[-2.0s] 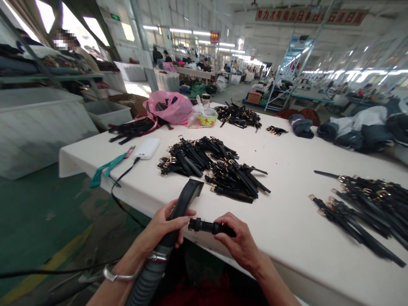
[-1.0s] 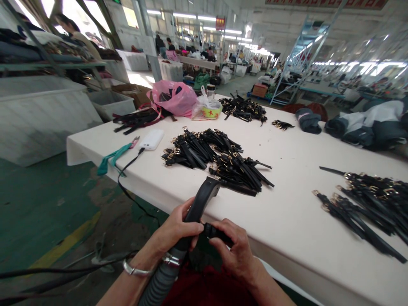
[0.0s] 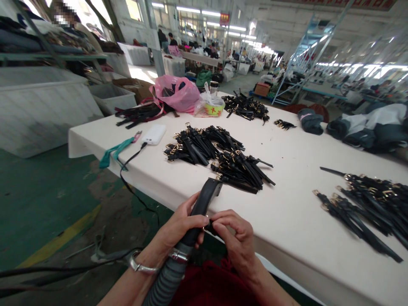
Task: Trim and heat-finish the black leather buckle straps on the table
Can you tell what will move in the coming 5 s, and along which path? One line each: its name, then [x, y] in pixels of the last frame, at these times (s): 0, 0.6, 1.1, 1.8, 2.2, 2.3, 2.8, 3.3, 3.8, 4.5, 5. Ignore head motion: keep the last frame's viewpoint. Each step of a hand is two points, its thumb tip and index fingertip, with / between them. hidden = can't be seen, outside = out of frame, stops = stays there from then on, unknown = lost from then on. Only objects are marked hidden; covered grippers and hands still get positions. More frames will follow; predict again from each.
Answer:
black electric thread trimmer with hose: [200, 212] [199, 211] [186, 207] [184, 209] [180, 205] [183, 209] [207, 215] [210, 216] [211, 210] [205, 216] [208, 214]
black leather strap with gold buckle: [214, 226] [221, 230] [330, 203] [332, 210] stops
black leather strap with gold buckle: hidden hidden hidden [234, 183] [233, 194] [239, 202] [248, 203] [246, 205] [241, 200] stops
left hand: [211, 218]/[209, 193] [209, 218]/[207, 193] [196, 213]/[196, 193] [189, 220]/[185, 195] [184, 221]/[182, 194] [189, 222]/[186, 195] [214, 224]/[206, 199] [217, 222]/[208, 200] [221, 208]/[213, 192] [216, 217]/[208, 198] [218, 218]/[210, 197]
right hand: [217, 225]/[211, 230] [214, 242]/[211, 226] [320, 194]/[326, 189] [216, 167]/[217, 165] [233, 193]/[223, 188] [239, 200]/[229, 195] [237, 204]/[233, 195] [233, 199]/[231, 196] [232, 201]/[231, 192] [233, 194]/[232, 199] [235, 194]/[234, 198]

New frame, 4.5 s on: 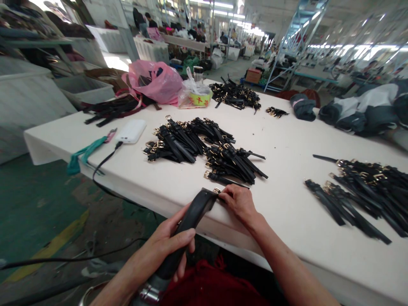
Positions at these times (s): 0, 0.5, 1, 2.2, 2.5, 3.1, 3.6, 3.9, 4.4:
black electric thread trimmer with hose: [188, 225] [191, 223] [194, 221] [193, 223] [193, 223] [195, 219] [197, 218] [196, 222] [197, 226]
black leather strap with gold buckle: [231, 200] [231, 200] [232, 202] [232, 201] [232, 202] [237, 206] [238, 208] [239, 207] [241, 210]
left hand: [198, 228]/[193, 202] [201, 229]/[194, 201] [204, 226]/[198, 199] [204, 227]/[198, 199] [205, 226]/[196, 199] [207, 221]/[200, 196] [208, 223]/[200, 197] [207, 223]/[200, 197] [209, 227]/[203, 199]
right hand: [222, 194]/[222, 198] [225, 193]/[223, 197] [227, 188]/[229, 196] [226, 200]/[227, 198] [222, 199]/[227, 197] [225, 201]/[225, 197] [225, 200]/[227, 197] [226, 200]/[227, 197] [228, 202]/[228, 199]

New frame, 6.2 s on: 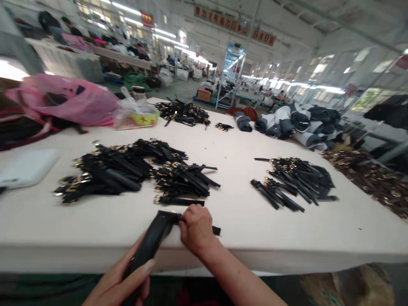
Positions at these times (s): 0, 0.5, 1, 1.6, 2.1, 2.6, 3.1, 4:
black electric thread trimmer with hose: hidden [136, 269] [135, 269] [140, 262] [146, 255] [141, 262] [137, 265] [133, 266]
right hand: [182, 223]/[183, 223] [181, 218]/[180, 221] [180, 214]/[180, 218] [180, 212]/[180, 219] [183, 210]/[183, 217] [185, 209]/[184, 214] [180, 216]/[178, 209] [179, 210]/[178, 215]

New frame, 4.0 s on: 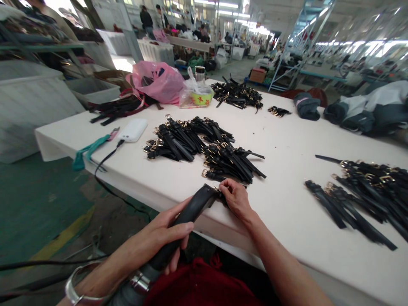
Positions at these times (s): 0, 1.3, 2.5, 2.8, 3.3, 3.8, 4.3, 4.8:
black electric thread trimmer with hose: [186, 219] [203, 204] [196, 218] [193, 220] [206, 225] [200, 212] [201, 226] [203, 224]
left hand: [196, 223]/[195, 197] [216, 206]/[210, 184] [207, 218]/[203, 191] [201, 228]/[194, 200] [214, 235]/[208, 205] [213, 214]/[205, 188] [211, 237]/[206, 204] [212, 233]/[204, 204]
right hand: [222, 187]/[221, 191] [230, 179]/[228, 182] [227, 205]/[224, 200] [226, 206]/[224, 198] [228, 207]/[231, 185] [228, 208]/[233, 186] [227, 206]/[231, 190] [228, 207]/[230, 189]

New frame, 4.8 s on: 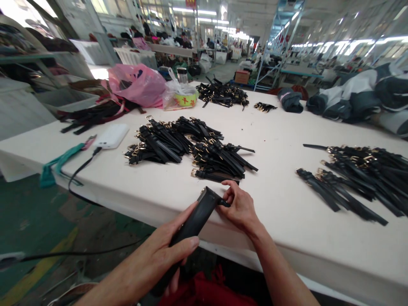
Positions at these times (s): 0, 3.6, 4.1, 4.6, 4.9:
black electric thread trimmer with hose: [192, 227] hidden hidden [152, 250] [155, 256]
black leather strap with gold buckle: [227, 204] [221, 200] [233, 195] [317, 185] [319, 192]
right hand: [221, 206]/[222, 186] [212, 207]/[214, 199] [232, 203]/[231, 196] [301, 171]/[299, 162] [216, 183]/[213, 178]

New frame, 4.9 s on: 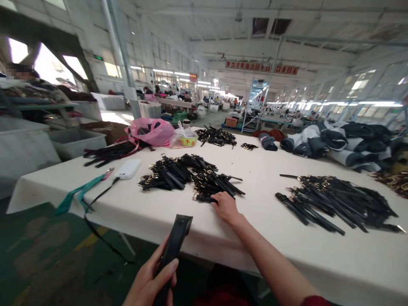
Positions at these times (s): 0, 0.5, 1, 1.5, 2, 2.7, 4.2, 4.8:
black electric thread trimmer with hose: [173, 249] [173, 248] [175, 245] [179, 246] [189, 243] [196, 230] [182, 245] [182, 238]
black leather strap with gold buckle: [210, 199] [210, 223] [215, 214] [216, 217] [218, 217] [220, 216] [215, 218] [215, 217]
left hand: [181, 255]/[170, 235] [182, 252]/[170, 232] [184, 248]/[172, 231] [186, 248]/[175, 231] [198, 245]/[187, 226] [206, 230]/[196, 213] [192, 242]/[181, 223] [191, 232]/[183, 216]
right hand: [214, 203]/[212, 200] [213, 213]/[212, 214] [204, 212]/[201, 211] [206, 211]/[207, 216] [207, 209]/[207, 216] [213, 203]/[211, 209] [206, 213]/[204, 216] [209, 209]/[208, 213]

